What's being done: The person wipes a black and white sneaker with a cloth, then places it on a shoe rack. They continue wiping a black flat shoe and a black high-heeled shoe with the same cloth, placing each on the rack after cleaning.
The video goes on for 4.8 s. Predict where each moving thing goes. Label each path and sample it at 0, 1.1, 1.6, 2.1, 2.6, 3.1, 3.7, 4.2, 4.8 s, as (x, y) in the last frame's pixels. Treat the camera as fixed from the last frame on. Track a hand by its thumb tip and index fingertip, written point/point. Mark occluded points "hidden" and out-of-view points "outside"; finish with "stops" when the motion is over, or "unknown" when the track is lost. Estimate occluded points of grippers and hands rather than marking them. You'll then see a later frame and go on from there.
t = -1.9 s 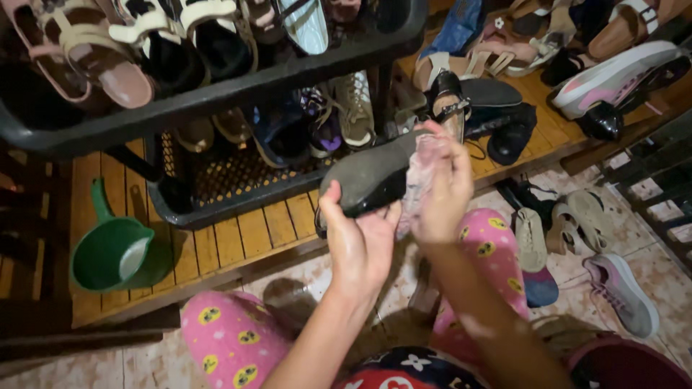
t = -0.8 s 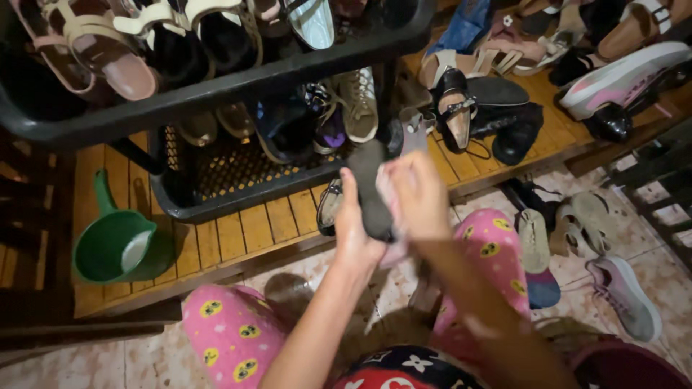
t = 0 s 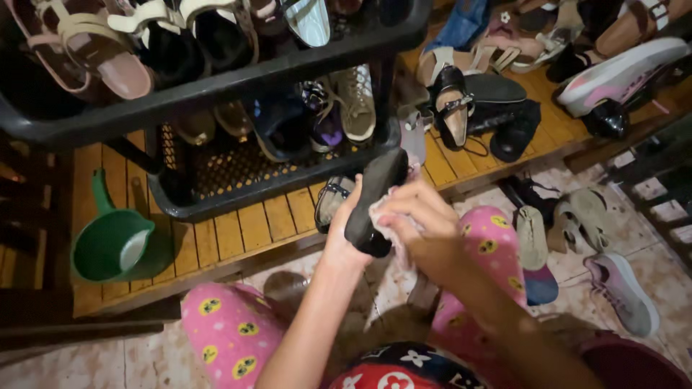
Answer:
pink and white cloth: (394, 225) (394, 234) (387, 231) (420, 198) (423, 204) (427, 206) (439, 144) (439, 169) (424, 162)
black flat shoe with light blue insole: (375, 200) (369, 204) (355, 199) (379, 221) (379, 224) (384, 227) (352, 221) (364, 220) (358, 210)
left hand: (360, 176)/(389, 181) (345, 186)/(368, 179) (329, 189)/(351, 182) (365, 191)/(387, 190) (366, 197)/(388, 196) (382, 204)/(402, 214) (306, 190)/(377, 196) (336, 181)/(381, 192) (315, 182)/(369, 184)
right hand: (389, 213)/(388, 210) (386, 227)/(387, 217) (366, 248)/(363, 239) (414, 166)/(410, 163) (421, 160)/(420, 158) (411, 191)/(412, 160) (482, 118)/(469, 109) (391, 174)/(385, 160) (448, 143)/(448, 136)

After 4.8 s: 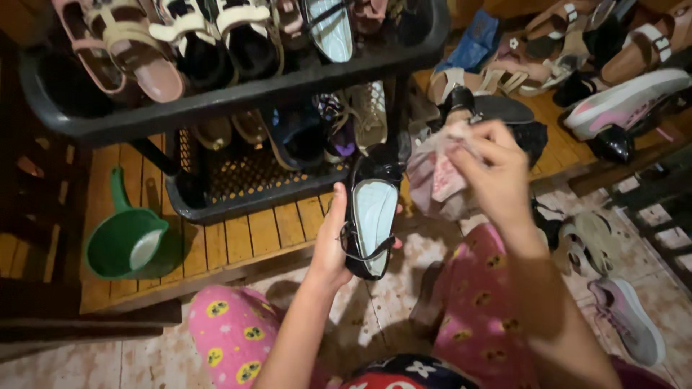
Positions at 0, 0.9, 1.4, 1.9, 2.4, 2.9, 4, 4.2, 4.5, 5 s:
pink and white cloth: (438, 171) (382, 199) (366, 190) (371, 225) (399, 256) (468, 209) (375, 265) (406, 242) (376, 235) (390, 195)
black flat shoe with light blue insole: (374, 214) (357, 184) (345, 170) (355, 183) (372, 207) (360, 195) (334, 177) (295, 176) (319, 191) (334, 188)
left hand: (334, 186)/(385, 190) (349, 199)/(345, 167) (346, 198)/(347, 158) (349, 185)/(341, 151) (369, 189)/(370, 171) (346, 173)/(347, 160) (313, 177)/(309, 158) (278, 198)/(267, 165) (312, 231)/(291, 169) (297, 190)/(341, 179)
right hand: (462, 153)/(462, 146) (355, 256)/(361, 204) (341, 230)/(343, 170) (346, 264)/(358, 247) (399, 242)/(387, 215) (467, 217)/(451, 168) (387, 247)/(386, 215) (445, 191)/(441, 180) (362, 217)/(363, 195) (392, 198)/(388, 195)

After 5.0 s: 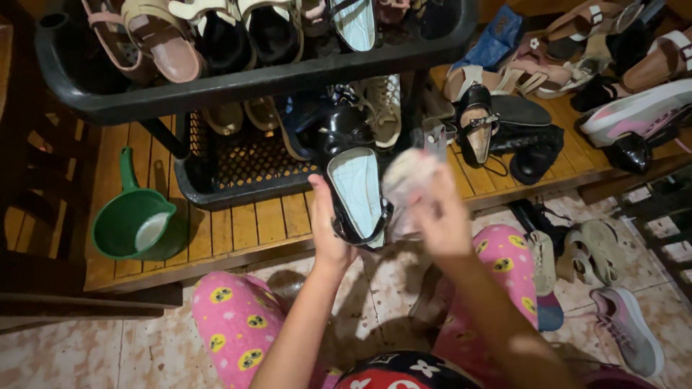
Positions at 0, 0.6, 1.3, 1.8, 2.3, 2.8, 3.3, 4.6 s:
pink and white cloth: (409, 189) (387, 219) (433, 110) (409, 109) (415, 95) (405, 62) (518, 178) (416, 220)
black flat shoe with light blue insole: (354, 178) (375, 189) (326, 117) outside outside outside stops
black heeled shoe with studded strap: hidden (351, 193) (351, 193) (351, 193) (351, 193) (351, 193) (369, 193) (364, 213)
left hand: (313, 177)/(357, 170) (365, 189)/(360, 172) (328, 107)/(324, 65) outside outside unknown
right hand: (410, 193)/(406, 189) (384, 197)/(387, 180) (421, 19)/(432, 20) (393, 8)/(408, 4) (391, 19)/(405, 15) outside (538, 178)/(553, 161) (405, 205)/(415, 201)

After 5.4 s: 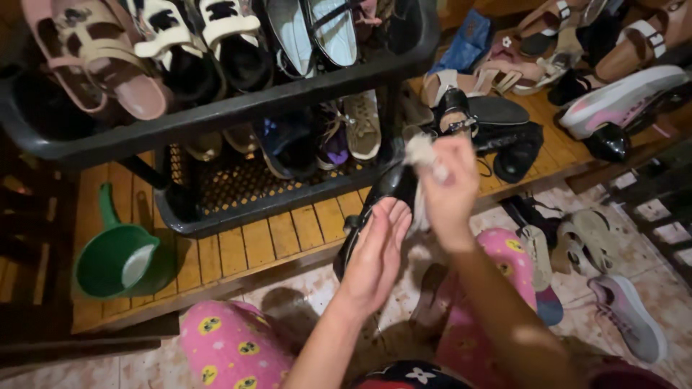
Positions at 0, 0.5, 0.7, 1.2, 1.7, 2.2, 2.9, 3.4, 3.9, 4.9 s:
pink and white cloth: (422, 173) (421, 198) (439, 183) (442, 195) (429, 233) (419, 235) (372, 243) (373, 242) (355, 234) (405, 184)
black heeled shoe with studded strap: (375, 219) (368, 218) (380, 224) (375, 227) (418, 179) (376, 200) (341, 229) (345, 237) (368, 215) (359, 177)
left hand: (372, 207)/(400, 193) (379, 207)/(408, 191) (416, 226)/(416, 202) (424, 232)/(413, 196) (373, 188)/(390, 203) (369, 190)/(365, 186) (316, 219)/(332, 222) (319, 242)/(342, 233) (331, 229)/(348, 223) (317, 216)/(336, 202)
right hand: (417, 174)/(422, 161) (424, 187)/(430, 176) (427, 184)/(434, 173) (441, 178)/(436, 163) (440, 220)/(438, 207) (425, 231)/(424, 221) (376, 242)/(366, 230) (368, 229)/(361, 220) (359, 242)/(358, 234) (402, 148)/(401, 137)

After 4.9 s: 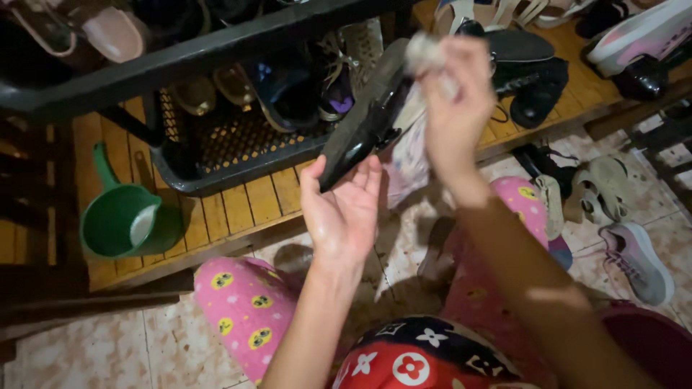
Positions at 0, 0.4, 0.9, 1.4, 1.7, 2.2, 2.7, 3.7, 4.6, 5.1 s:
pink and white cloth: (416, 119) (409, 112) (401, 97) (409, 86) (419, 100) (413, 171) (415, 176) (432, 169) (391, 189) (410, 180)
black heeled shoe with studded strap: (365, 113) (362, 106) (353, 96) (346, 85) (374, 99) (356, 145) (366, 153) (386, 182) (366, 188) (375, 183)
left hand: (320, 158)/(340, 143) (315, 155)/(331, 139) (311, 148)/(326, 136) (288, 121)/(323, 112) (318, 145)/(355, 156) (340, 150)/(345, 108) (351, 163)/(369, 122) (368, 181)/(383, 146) (371, 173)/(372, 143) (366, 163)/(372, 136)
right hand: (414, 76)/(412, 62) (407, 83)/(391, 70) (398, 36)/(400, 14) (400, 62)/(413, 22) (435, 55)/(432, 32) (403, 117)/(399, 101) (397, 143)/(390, 133) (417, 147)/(410, 133) (375, 206)/(368, 180) (404, 157)/(405, 139)

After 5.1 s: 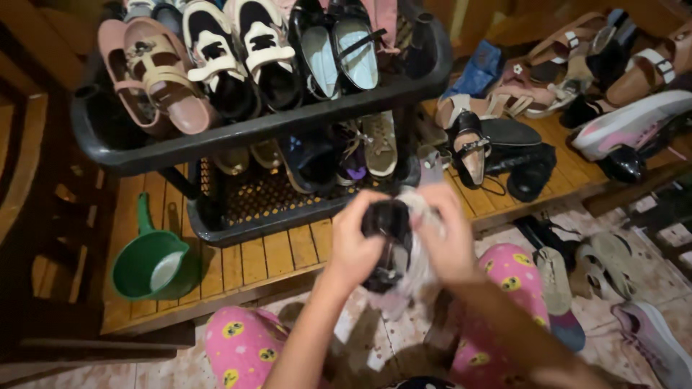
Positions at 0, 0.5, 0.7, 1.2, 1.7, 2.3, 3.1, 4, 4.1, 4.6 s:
pink and white cloth: (416, 243) (402, 238) (389, 263) (408, 259) (394, 250) (426, 232) (412, 234) (398, 240) (395, 234) (409, 247)
black heeled shoe with studded strap: (386, 244) (369, 260) (365, 247) (375, 257) (368, 264) (366, 273) (375, 241) (370, 203) (366, 202) (376, 217)
left hand: (379, 227)/(384, 204) (381, 192)/(390, 197) (374, 186)/(384, 179) (391, 194)/(389, 183) (390, 213)/(387, 185) (396, 220)/(396, 206) (358, 182)/(360, 172) (365, 205)/(359, 184) (368, 206)/(354, 184) (375, 209)/(353, 182)
right hand: (411, 223)/(412, 208) (399, 214)/(388, 196) (389, 239)/(379, 222) (406, 221)/(414, 210) (392, 233)/(382, 213) (412, 205)/(403, 191) (405, 237)/(401, 207) (401, 235)/(403, 220) (396, 236)/(396, 219) (386, 242)/(386, 225)

